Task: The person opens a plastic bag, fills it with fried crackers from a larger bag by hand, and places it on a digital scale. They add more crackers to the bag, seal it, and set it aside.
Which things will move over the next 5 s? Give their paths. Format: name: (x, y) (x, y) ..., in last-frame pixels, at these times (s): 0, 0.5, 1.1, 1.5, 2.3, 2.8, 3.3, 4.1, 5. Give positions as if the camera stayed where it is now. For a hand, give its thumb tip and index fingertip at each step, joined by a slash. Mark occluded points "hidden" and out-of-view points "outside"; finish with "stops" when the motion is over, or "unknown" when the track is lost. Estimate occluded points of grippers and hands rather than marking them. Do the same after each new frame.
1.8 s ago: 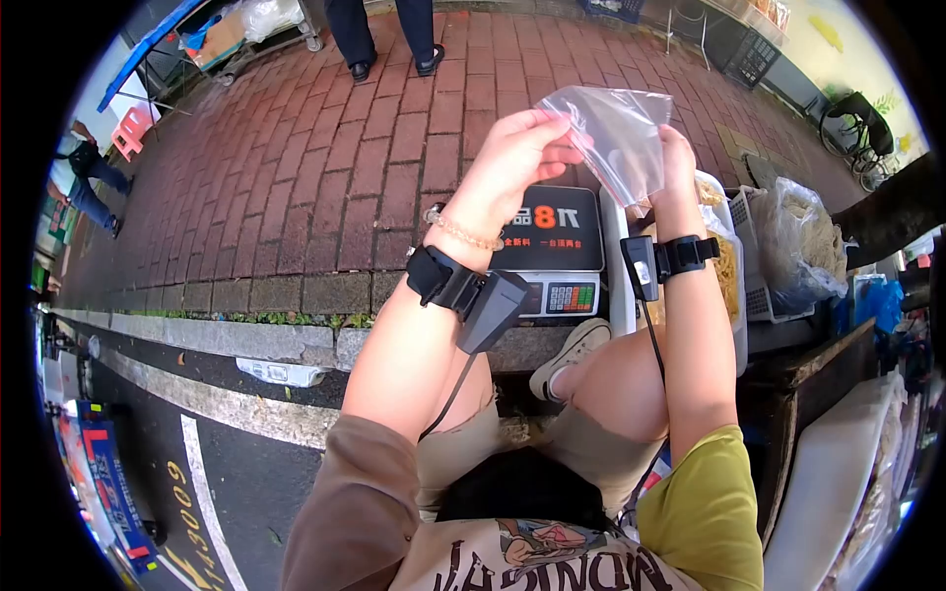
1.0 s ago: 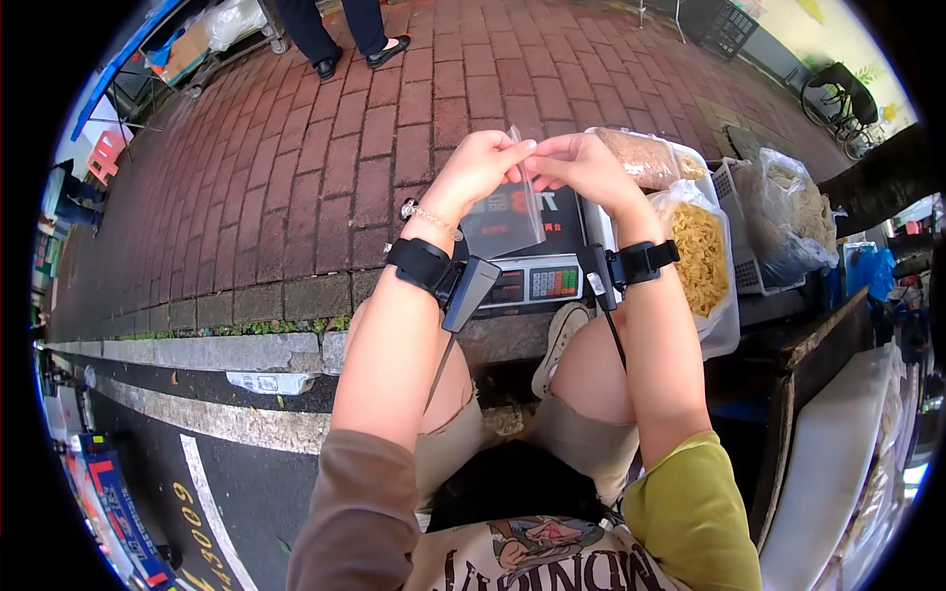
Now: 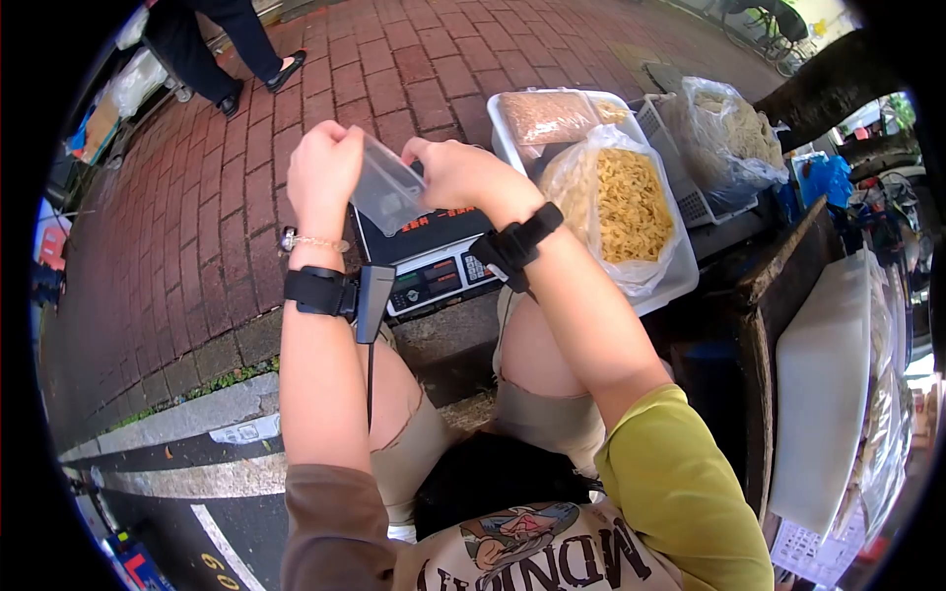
small clear zip bag: (387, 188) (453, 171) (474, 173) (508, 180) (501, 170) (505, 176) (522, 166) (503, 168) (489, 166)
handful of yellow fried crackers: hidden hidden hidden hidden hidden (669, 161) (575, 115) (493, 140) (488, 166)
left hand: (359, 127)/(348, 143) (427, 156)/(420, 152) (440, 161)/(454, 162) (479, 174)/(488, 168) (470, 177)/(486, 154) (478, 186)/(493, 158) (504, 182)/(506, 142) (501, 183)/(496, 142) (466, 176)/(485, 139)
right hand: (432, 192)/(416, 162) (468, 135)/(468, 127) (613, 198)/(648, 194) (596, 238)/(599, 223) (651, 200)/(656, 198) (672, 164)/(672, 161) (592, 105)/(588, 100) (503, 145)/(507, 135) (479, 177)/(498, 151)

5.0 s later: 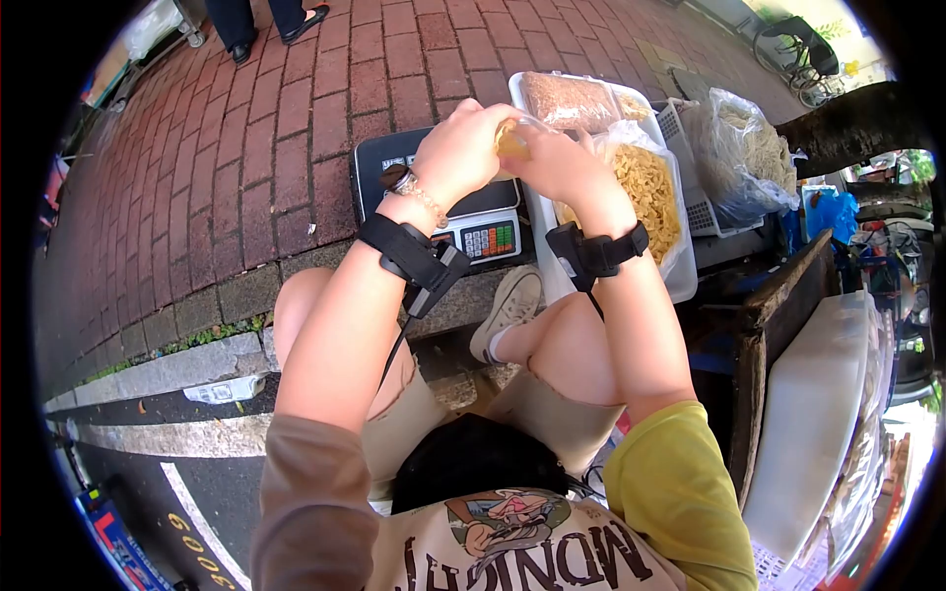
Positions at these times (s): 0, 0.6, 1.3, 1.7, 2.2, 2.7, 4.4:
small clear zip bag: (511, 142) (491, 142) (475, 131) (471, 177) (477, 170) (521, 133) (560, 142)
handful of yellow fried crackers: (510, 142) (484, 145) (481, 179) (479, 198) (486, 182) (518, 160) (553, 166)
left hand: (486, 149)/(512, 113) (464, 143)/(490, 122) (437, 125)/(449, 107) (455, 132)/(457, 108) unknown
right hand: (500, 152)/(523, 128) (497, 133)/(502, 123) (601, 111)/(606, 97) (511, 135)/(506, 110) (513, 128)/(516, 122) (550, 85)/(560, 89) outside

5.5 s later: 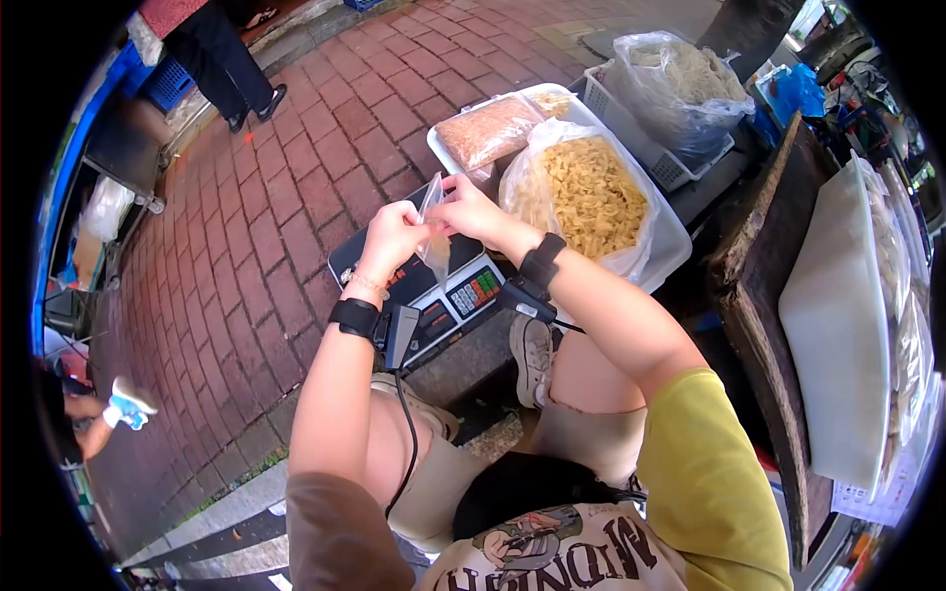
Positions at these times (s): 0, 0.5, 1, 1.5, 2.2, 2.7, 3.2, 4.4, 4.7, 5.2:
small clear zip bag: (435, 233) (444, 251) (398, 242) (424, 244) (416, 227) (433, 231) (432, 211) (454, 249) (451, 232) (445, 222)
handful of yellow fried crackers: (436, 251) (452, 263) (401, 248) (430, 250) (413, 229) (422, 242) (430, 217) (445, 269) (446, 244) (440, 235)
left hand: (436, 220)/(416, 232) (421, 222)/(430, 233) (384, 220)/(387, 234) (401, 231)/(403, 242) (410, 227)/(409, 217) (410, 230)/(413, 223) (415, 222)/(416, 192) (425, 230)/(442, 226) (426, 230)/(435, 216) (420, 232)/(425, 208)
right hand: (428, 203)/(442, 179) (428, 222)/(432, 193) (561, 155)/(573, 151) (502, 200)/(494, 182) (524, 219)/(549, 181) (549, 191)/(554, 181) (558, 174)/(557, 172) (564, 160)/(569, 161) (551, 174)/(575, 149) (532, 232)/(542, 192)

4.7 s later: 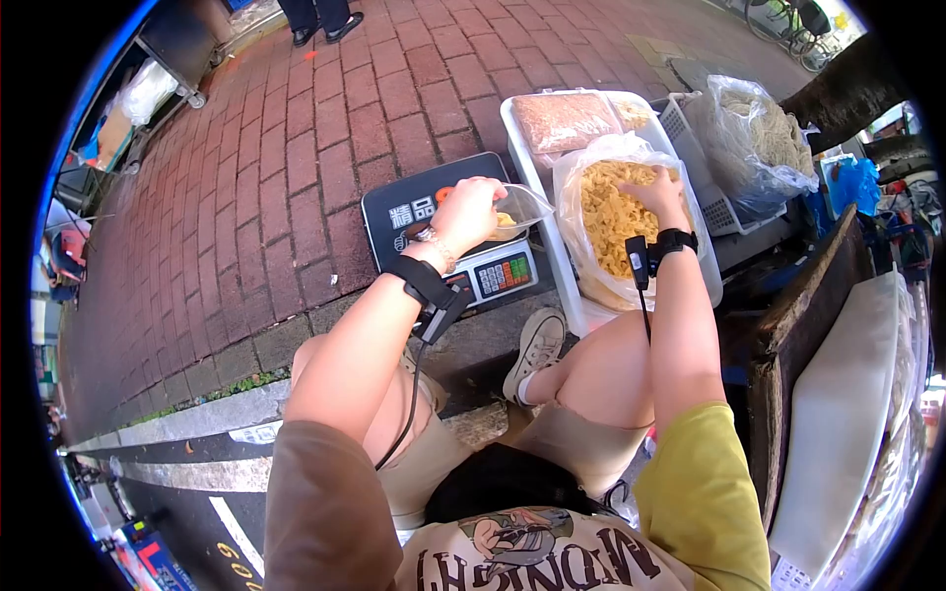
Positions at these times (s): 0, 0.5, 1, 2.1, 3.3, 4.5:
small clear zip bag: (513, 211) (510, 198) (526, 185) (637, 185) (654, 186) (623, 183)
handful of yellow fried crackers: (504, 222) (501, 210) (519, 196) hidden hidden hidden
handful of yellow fried crackers: hidden hidden hidden (685, 167) hidden (621, 186)
left hand: (489, 201)/(502, 190) (481, 201)/(493, 177) (496, 189)/(509, 163) (625, 194)/(622, 160) (654, 208)/(664, 157) (619, 192)/(637, 162)
right hand: (622, 185)/(650, 168) (584, 235)/(603, 199) (637, 191)/(646, 186) (690, 172)/(685, 151) (629, 188)/(625, 186) (630, 178)/(629, 179)

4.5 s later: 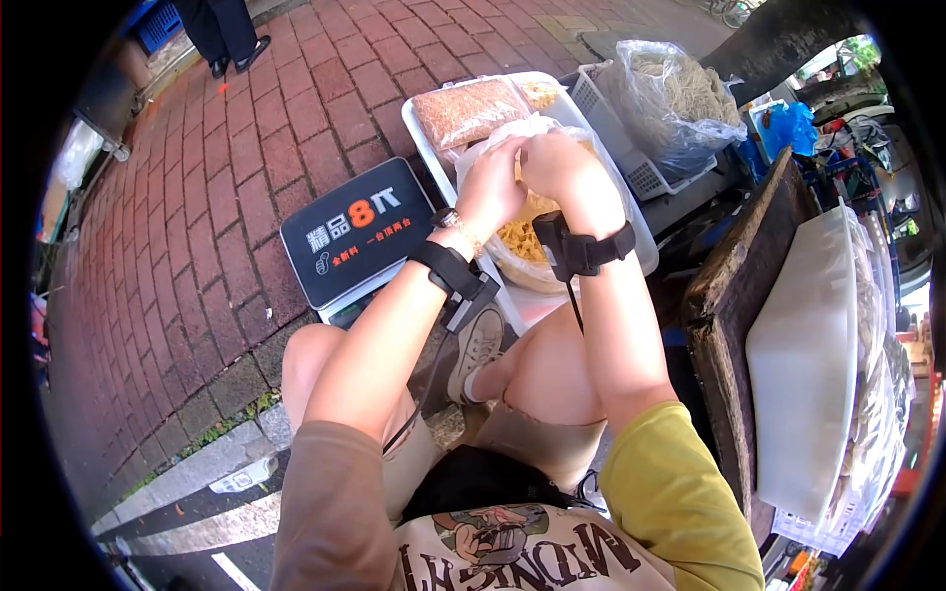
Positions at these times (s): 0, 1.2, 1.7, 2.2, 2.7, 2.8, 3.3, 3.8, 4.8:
small clear zip bag: (522, 165) (515, 168) (520, 172) (524, 172) (541, 181) (544, 184) (542, 182) (533, 185) (517, 183)
handful of yellow fried crackers: hidden hidden hidden hidden (604, 149) (609, 142) (608, 126) (541, 147) (519, 172)
left hand: (518, 176)/(533, 141) (487, 160)/(495, 131) (492, 168)/(497, 137) (501, 175)/(502, 139) (530, 183)/(529, 143) (531, 184)/(529, 146) (532, 195)/(527, 153) (535, 191)/(530, 156) (525, 199)/(524, 156)
right hand: (528, 159)/(529, 160) (531, 253)/(541, 203) (519, 247)/(534, 208) (554, 205)/(561, 194) (589, 159)/(590, 150) (594, 151)/(596, 141) (602, 125)/(597, 115) (533, 138)/(533, 124) (526, 187)/(522, 174)

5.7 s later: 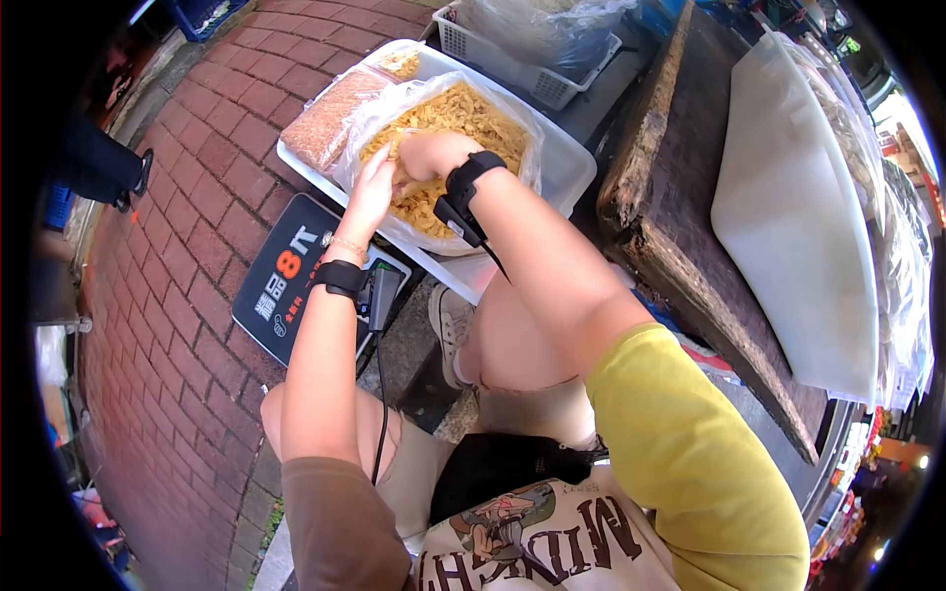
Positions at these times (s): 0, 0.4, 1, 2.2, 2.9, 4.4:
small clear zip bag: (399, 174) (374, 152) (389, 117) hidden hidden (425, 152)
handful of yellow fried crackers: (396, 160) (373, 143) hidden hidden hidden hidden
left hand: (392, 154)/(396, 137) (368, 146)/(370, 137) (364, 156)/(365, 147) (354, 166)/(356, 152) (345, 159)/(355, 150) (355, 155)/(369, 150)
right hand: (405, 179)/(412, 166) (393, 160)/(387, 141) (370, 158)/(371, 148) (348, 136)/(353, 134) (365, 135)/(368, 139) (363, 164)/(362, 141)

